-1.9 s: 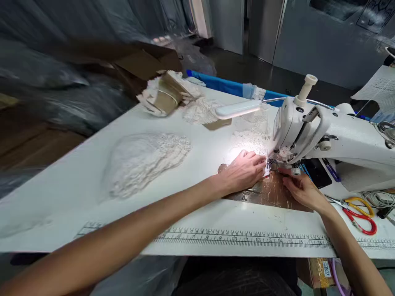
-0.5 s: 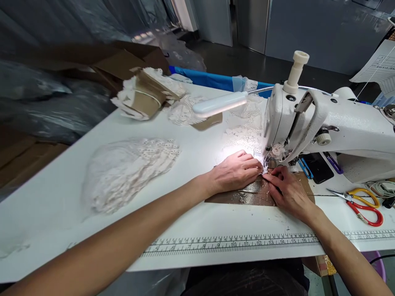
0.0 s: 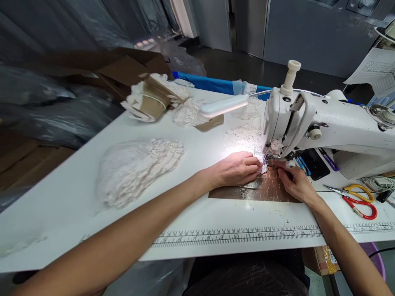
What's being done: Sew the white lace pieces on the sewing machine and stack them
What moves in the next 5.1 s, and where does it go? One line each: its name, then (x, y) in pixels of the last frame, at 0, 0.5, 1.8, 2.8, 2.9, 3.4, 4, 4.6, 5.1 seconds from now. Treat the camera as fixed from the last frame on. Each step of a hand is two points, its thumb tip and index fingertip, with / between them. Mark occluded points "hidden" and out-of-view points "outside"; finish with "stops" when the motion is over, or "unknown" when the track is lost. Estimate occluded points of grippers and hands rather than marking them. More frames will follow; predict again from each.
white lace piece: (256, 155) (256, 155) (250, 147) (246, 147) (245, 147) (245, 146) (249, 159) (252, 150) (253, 154)
blue thread snips: (302, 164) (302, 164) hidden (271, 165) (270, 164) (268, 161) (284, 166) (302, 170) (302, 170)
left hand: (260, 172)/(257, 174) (261, 173)/(259, 171) (261, 163)/(259, 155) (256, 162)/(259, 152) (257, 162)/(260, 153) (258, 162)/(259, 153) (253, 156)/(250, 157) (259, 163)/(256, 167) (258, 169)/(256, 172)
right hand: (278, 170)/(269, 165) (278, 172)/(269, 165) (274, 164)/(276, 173) (262, 162)/(269, 161) (260, 161)/(267, 158) (263, 160)/(269, 160) (282, 168)/(285, 170) (271, 176)/(267, 172) (268, 180)/(261, 174)

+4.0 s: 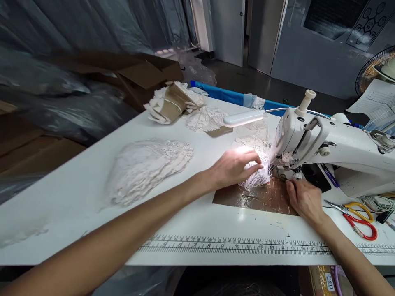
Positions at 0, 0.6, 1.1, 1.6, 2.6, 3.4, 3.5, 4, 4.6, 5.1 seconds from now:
white lace piece: (256, 169) (259, 160) (259, 164) stops
blue thread snips: (288, 177) (305, 184) stops
left hand: (260, 166)/(257, 166) (264, 173)/(261, 177) (264, 179)/(261, 181) (267, 180)/(262, 181) (267, 181)/(262, 182) (264, 182)/(263, 184) (265, 182)/(266, 183) (266, 182)/(263, 185) (266, 179)/(265, 182) (265, 181)/(262, 185)
right hand: (286, 180)/(288, 182) (275, 187)/(271, 183) (272, 191)/(265, 184) (278, 187)/(268, 184) (273, 191)/(266, 185) (276, 188)/(265, 180) (276, 188)/(265, 179) (280, 185)/(269, 179) (279, 185)/(270, 179) (273, 191)/(264, 184)

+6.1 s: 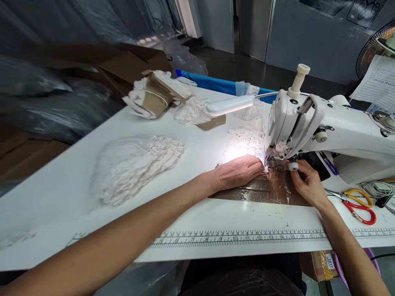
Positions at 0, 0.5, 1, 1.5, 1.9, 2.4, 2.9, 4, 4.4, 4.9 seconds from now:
white lace piece: (256, 156) (254, 152) (251, 151) (250, 150) (250, 148) (249, 149) (257, 155) stops
blue thread snips: hidden hidden hidden (279, 170) (275, 169) (274, 167) hidden (307, 181) stops
left hand: (262, 170)/(260, 172) (264, 166)/(260, 163) (267, 167)/(261, 157) (266, 166)/(260, 157) (263, 165)/(261, 157) (264, 165)/(261, 157) (258, 173)/(256, 173) (262, 167)/(261, 170) (263, 169)/(261, 172) (264, 172)/(260, 174)
right hand: (292, 168)/(284, 167) (302, 173)/(298, 176) (275, 169)/(277, 178) (268, 166)/(275, 168) (265, 165)/(271, 169) (264, 163)/(268, 168) (287, 171)/(287, 170) (278, 176)/(269, 170) (272, 183)/(262, 174) (272, 183)/(263, 176)

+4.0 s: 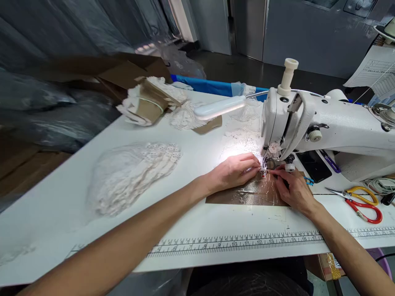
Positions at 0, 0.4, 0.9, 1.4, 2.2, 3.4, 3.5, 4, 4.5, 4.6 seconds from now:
left hand: (259, 168)/(258, 172) (260, 171)/(259, 174) (261, 174)/(258, 176) (261, 174)/(257, 176) (261, 172)/(258, 175) (257, 176)/(254, 177) stops
right hand: (277, 177)/(268, 171) (271, 184)/(261, 176) (271, 184)/(262, 177) (273, 177)/(264, 172) (278, 174)/(267, 173) (269, 180)/(262, 171) (269, 180)/(262, 170) (277, 170)/(272, 173) (280, 164)/(281, 175) (281, 163)/(281, 173)

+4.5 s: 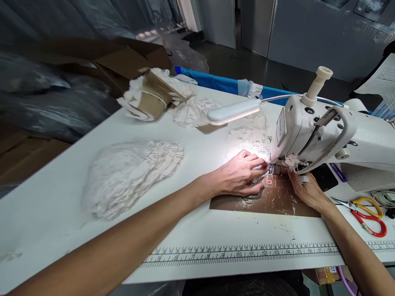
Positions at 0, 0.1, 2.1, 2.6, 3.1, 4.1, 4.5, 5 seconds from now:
white lace piece: hidden hidden (134, 176) (146, 183) (191, 194) (260, 217) (260, 245) (259, 194)
left hand: (264, 183)/(263, 174) (264, 183)/(263, 174) (123, 168)/(124, 166) (142, 174)/(153, 171) (184, 157)/(172, 138) (261, 215)/(252, 220) (271, 220)/(262, 219) (256, 177)/(259, 179)

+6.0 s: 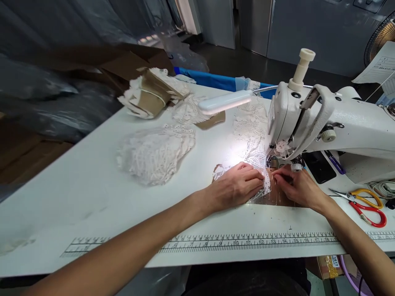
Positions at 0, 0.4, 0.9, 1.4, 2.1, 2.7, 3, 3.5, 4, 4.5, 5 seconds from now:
left hand: (263, 183)/(262, 188) (264, 184)/(262, 190) (263, 185)/(263, 188) (263, 184)/(265, 185) (264, 181)/(265, 178) (264, 182)/(266, 176) (265, 185)/(264, 178) (264, 177)/(265, 176) (262, 176)/(265, 173) stops
right hand: (275, 178)/(270, 180) (272, 183)/(262, 174) (276, 182)/(264, 173) (276, 190)/(264, 186) (275, 190)/(264, 186) (275, 192)/(265, 186) (275, 191)/(265, 187) (274, 189)/(263, 184) (274, 189)/(262, 181) (275, 185)/(265, 178) (276, 186)/(264, 180)

